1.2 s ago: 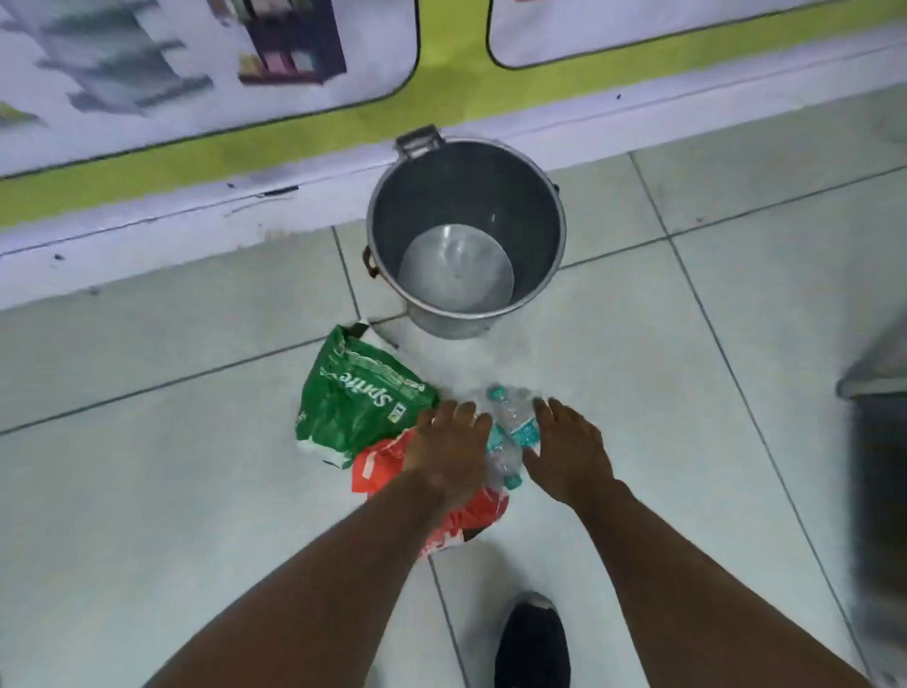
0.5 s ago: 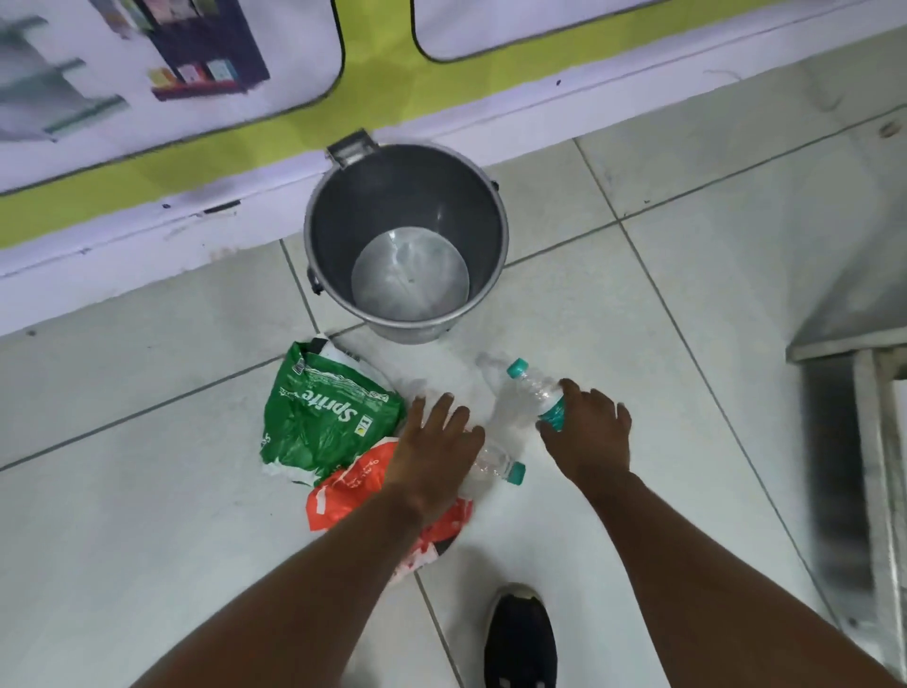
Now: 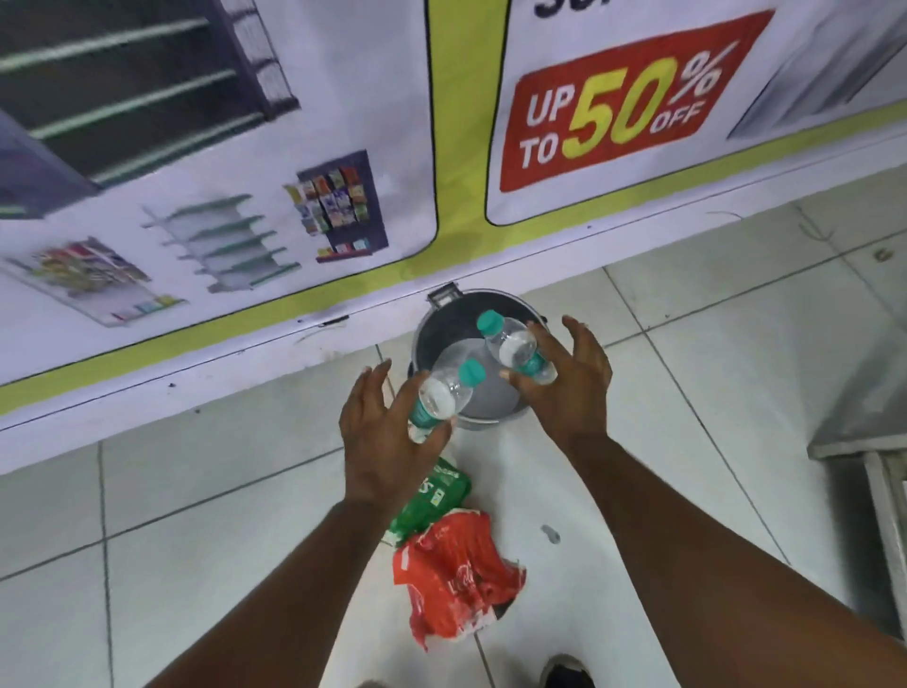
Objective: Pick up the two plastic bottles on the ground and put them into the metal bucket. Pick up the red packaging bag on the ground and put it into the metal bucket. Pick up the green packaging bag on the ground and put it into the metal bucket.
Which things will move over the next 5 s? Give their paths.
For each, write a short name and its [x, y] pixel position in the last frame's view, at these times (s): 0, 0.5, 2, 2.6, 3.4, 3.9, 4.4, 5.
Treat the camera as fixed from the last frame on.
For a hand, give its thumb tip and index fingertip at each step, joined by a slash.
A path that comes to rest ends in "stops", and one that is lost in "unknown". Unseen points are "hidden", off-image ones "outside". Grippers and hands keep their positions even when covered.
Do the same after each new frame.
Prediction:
small clear plastic bottle with teal cap: [516, 348] [465, 372] [465, 372] [465, 372] hidden hidden hidden hidden
small clear plastic bottle with teal cap: [442, 397] [412, 386] [469, 392] [469, 392] hidden hidden hidden hidden
red packaging bag: [455, 576] [455, 576] [437, 572] [476, 592] [478, 333] [468, 370] stops
green Sprite packaging bag: [429, 498] [429, 498] [429, 498] [429, 498] [429, 498] [429, 498] [412, 481] [392, 438]
left hand: [446, 421]/[419, 374] [419, 408]/[383, 368] [393, 556]/[370, 501] [399, 558]/[384, 499] [420, 444]/[398, 381] [406, 466]/[377, 406] [448, 501]/[393, 435] [393, 455]/[358, 417]
right hand: [505, 375]/[533, 327] [523, 367]/[538, 302] [412, 623]/[483, 545] [495, 578]/[504, 570] [495, 366]/[511, 331] [479, 429]/[471, 383] [516, 511]/[504, 470] [500, 524]/[503, 476]

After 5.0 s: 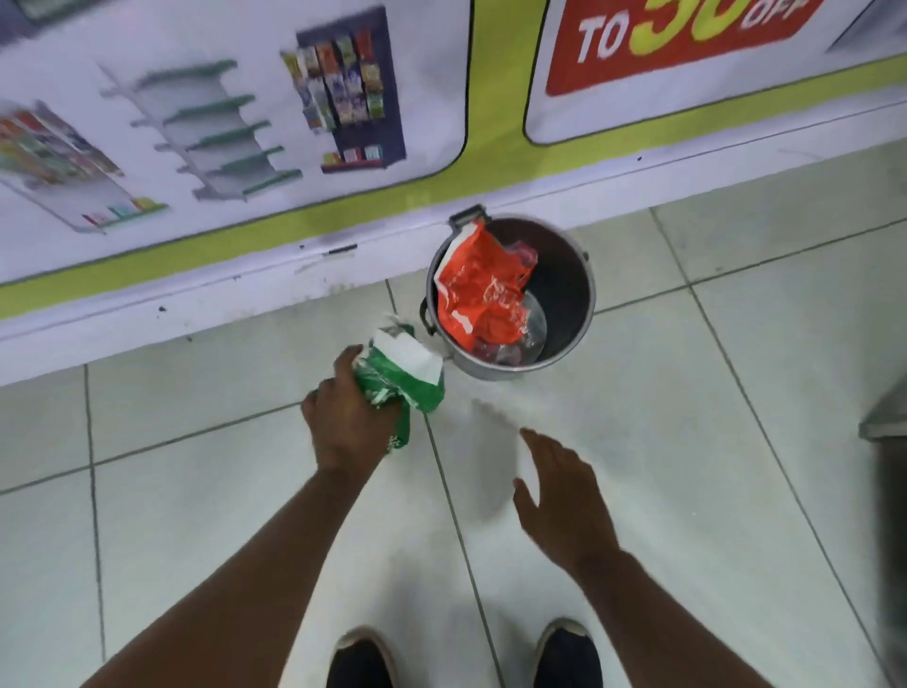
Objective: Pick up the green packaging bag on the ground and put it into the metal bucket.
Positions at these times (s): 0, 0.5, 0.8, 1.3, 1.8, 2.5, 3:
green Sprite packaging bag: [400, 376] [570, 214] [564, 225] [560, 298] [560, 298] [503, 282] [508, 286]
left hand: [400, 396]/[361, 349] [549, 255]/[525, 201] [537, 264]/[516, 204] [525, 329]/[500, 231] [470, 263]/[454, 138] [415, 312]/[403, 240] [405, 291]/[389, 214]
right hand: [519, 482]/[526, 430] [624, 411]/[638, 352] [612, 337]/[635, 270] [638, 331]/[662, 253] [645, 318]/[675, 225] [542, 280]/[522, 247] [513, 304]/[484, 278]

